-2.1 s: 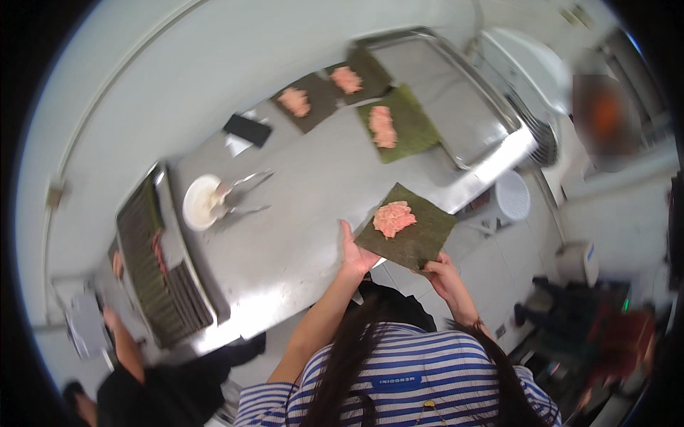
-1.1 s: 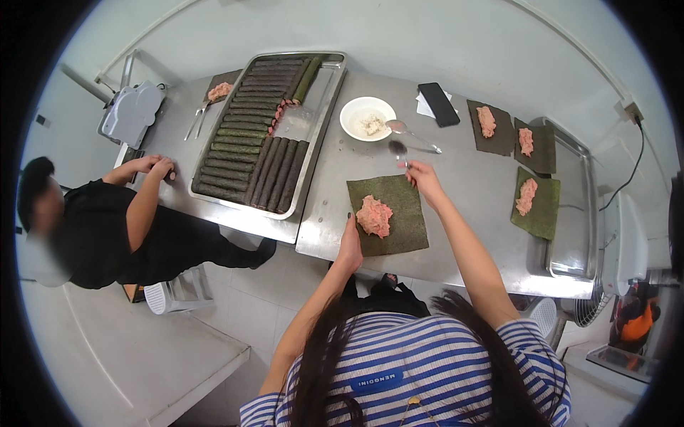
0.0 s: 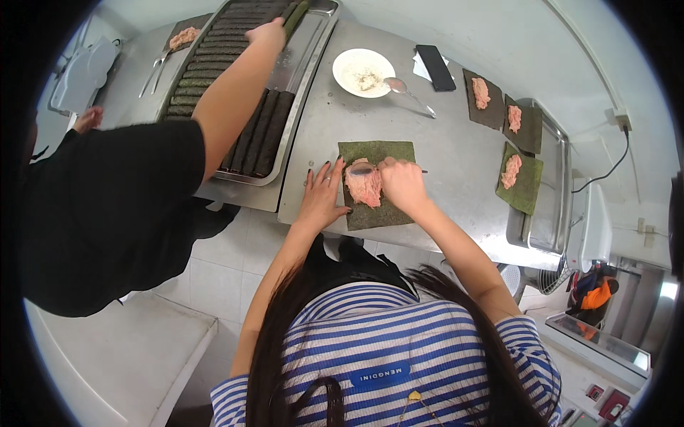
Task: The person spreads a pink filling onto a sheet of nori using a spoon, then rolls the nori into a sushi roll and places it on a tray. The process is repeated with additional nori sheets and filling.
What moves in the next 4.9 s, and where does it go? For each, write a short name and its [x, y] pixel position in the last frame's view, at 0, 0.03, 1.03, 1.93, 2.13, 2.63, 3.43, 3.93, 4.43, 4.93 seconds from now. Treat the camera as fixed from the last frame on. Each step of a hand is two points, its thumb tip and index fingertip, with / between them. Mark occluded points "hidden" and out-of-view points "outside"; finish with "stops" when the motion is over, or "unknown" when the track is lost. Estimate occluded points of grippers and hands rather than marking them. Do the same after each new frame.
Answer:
metal spreading spoon: [382, 169] [382, 168] [393, 178] [378, 174] [379, 187] [379, 206] [392, 199] [399, 222] [381, 204] [394, 201]
right hand: [386, 176]/[388, 174] [386, 174]/[388, 172] [403, 182]/[401, 178] [383, 180]/[386, 179] [382, 194]/[384, 193] [384, 217]/[386, 215] [400, 205]/[397, 202] [405, 227]/[406, 222] [388, 208]/[389, 203] [402, 206]/[397, 198]

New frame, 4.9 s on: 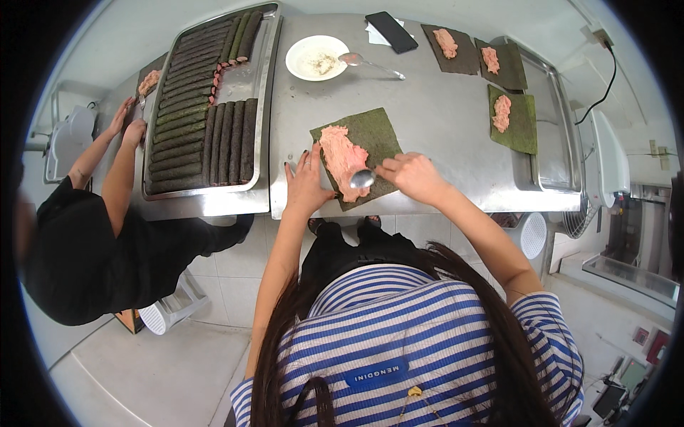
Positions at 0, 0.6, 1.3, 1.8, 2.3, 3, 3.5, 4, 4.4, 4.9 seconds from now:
metal spreading spoon: [379, 175] [366, 167] [355, 152] [351, 139] [356, 133] [344, 124] [355, 128] [361, 130] [352, 128] [362, 157]
right hand: [392, 178]/[385, 171] [376, 174]/[374, 167] [366, 161]/[366, 157] [357, 150]/[358, 146] [362, 138]/[364, 137] [355, 130]/[356, 128] [362, 129]/[364, 128] [368, 133]/[366, 131] [359, 131]/[357, 128] [373, 163]/[371, 160]

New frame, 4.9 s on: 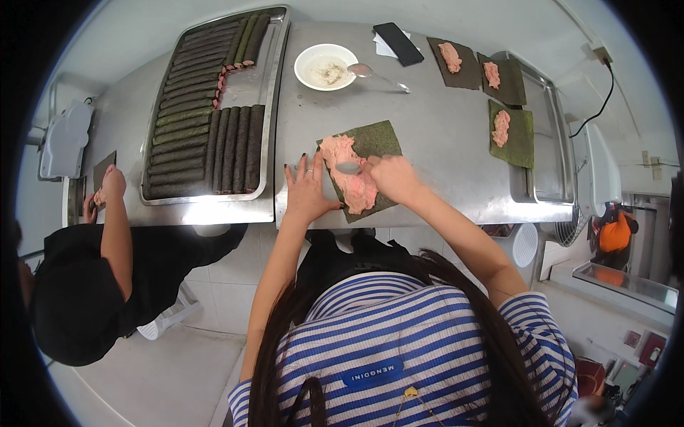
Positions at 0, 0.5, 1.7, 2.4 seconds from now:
metal spreading spoon: [366, 169] [380, 183] [385, 212] [370, 187]
right hand: [376, 175]/[374, 172] [392, 193]/[386, 186] [393, 221]/[393, 215] [380, 191]/[372, 184]

